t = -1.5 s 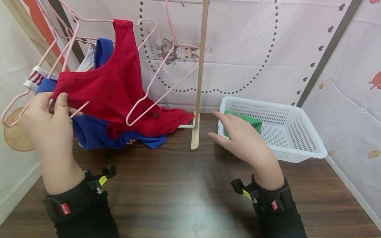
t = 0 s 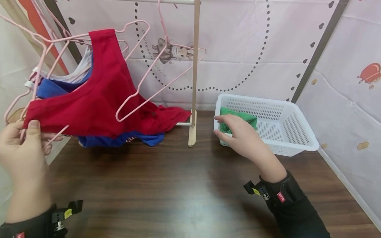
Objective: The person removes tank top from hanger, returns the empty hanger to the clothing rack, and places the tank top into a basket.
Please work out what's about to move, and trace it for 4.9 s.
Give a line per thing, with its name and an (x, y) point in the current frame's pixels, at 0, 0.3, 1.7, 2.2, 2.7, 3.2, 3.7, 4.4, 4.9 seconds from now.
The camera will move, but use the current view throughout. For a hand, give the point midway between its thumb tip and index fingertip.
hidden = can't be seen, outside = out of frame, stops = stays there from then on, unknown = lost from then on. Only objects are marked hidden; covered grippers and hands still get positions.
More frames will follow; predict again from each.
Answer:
red tank top: (107, 102) (102, 106) (125, 133) (146, 137) (159, 142) (167, 152) (169, 152) (169, 148) (168, 145)
pink hanger: (68, 69) (60, 73) (118, 90) (148, 94) (175, 107) (196, 120) (201, 120) (215, 119) (217, 118)
left hand: (31, 118) (22, 125) (50, 135) (78, 129) (101, 128) (123, 136) (127, 136) (108, 135) (107, 136)
right hand: (206, 125) (206, 126) (220, 112) (223, 107) (219, 109) (212, 119) (215, 121) (226, 121) (228, 121)

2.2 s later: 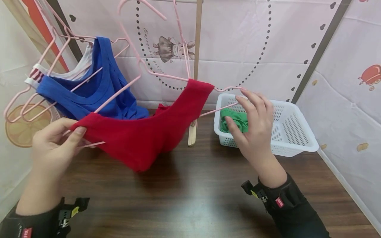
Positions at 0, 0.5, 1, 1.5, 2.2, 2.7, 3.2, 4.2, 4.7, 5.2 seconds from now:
red tank top: (146, 136) (159, 141) (167, 151) (170, 151) (169, 147) (168, 144) (168, 143) (175, 153) (174, 156) (175, 157)
pink hanger: (149, 93) (175, 106) (196, 119) (202, 119) (216, 119) (218, 118) (218, 113) (210, 114) (203, 120) (201, 121)
left hand: (79, 127) (102, 126) (123, 135) (128, 134) (109, 133) (107, 134) (112, 135) (128, 127) (127, 139) (125, 141)
right hand: (224, 106) (220, 109) (212, 119) (215, 120) (226, 121) (228, 121) (232, 118) (225, 119) (218, 121) (216, 120)

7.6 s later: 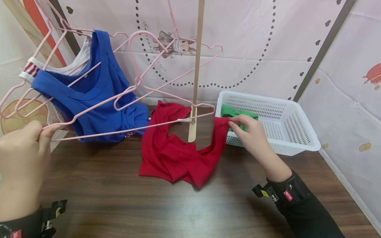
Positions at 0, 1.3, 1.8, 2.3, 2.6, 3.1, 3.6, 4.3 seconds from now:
pink hanger: (137, 102) (91, 67) (98, 63) (105, 59) (120, 58) (140, 58) (146, 59) (145, 60)
left hand: (41, 131) (27, 127) unknown
right hand: (220, 122) (211, 133) (206, 130) (198, 130) (195, 129) (194, 131) (194, 133) (187, 138)

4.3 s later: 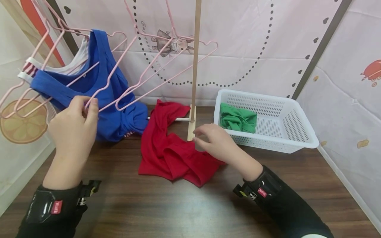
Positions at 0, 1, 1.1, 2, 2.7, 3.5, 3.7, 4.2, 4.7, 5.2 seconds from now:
red tank top: (176, 153) (169, 149) (170, 149) (171, 146) (184, 150) (194, 133) (198, 123) (215, 101) (237, 71) (248, 59)
left hand: (86, 101) (102, 122) (106, 124) (131, 130) (136, 132) (147, 134) (152, 133) (165, 124) (173, 121) (181, 120)
right hand: (186, 137) (169, 164) (168, 163) (167, 162) (187, 163) (194, 127) (198, 116) (214, 92) (241, 59) (254, 43)

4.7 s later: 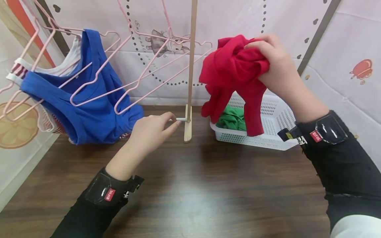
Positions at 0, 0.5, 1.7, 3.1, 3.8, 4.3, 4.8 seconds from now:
red tank top: (235, 71) (245, 59) (236, 104) (241, 108) stops
blue tank top: (86, 99) (86, 99) (86, 99) (86, 99) (86, 99) (86, 99) (92, 104)
left hand: (171, 122) (179, 120) (173, 125) (163, 118) (109, 90) (44, 77) (19, 81)
right hand: (237, 59) (249, 43) (231, 97) (213, 100) (207, 109) (199, 113) (194, 117)

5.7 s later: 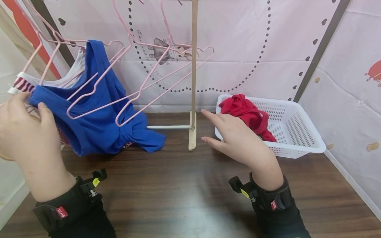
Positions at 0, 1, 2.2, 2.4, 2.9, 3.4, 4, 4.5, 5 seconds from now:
blue tank top: (94, 112) (100, 113) (95, 105) (90, 105) (86, 112) (85, 119) (83, 123) (96, 134) hidden
pink hanger: (64, 71) (73, 69) (54, 52) (45, 52) (37, 56) (33, 66) (24, 84) (47, 97) hidden
left hand: (24, 97) (42, 104) (24, 98) (14, 103) (2, 116) outside outside (0, 159) unknown
right hand: (195, 127) (191, 132) (192, 131) (193, 131) (198, 131) (201, 138) (203, 136) (205, 131) (210, 124)

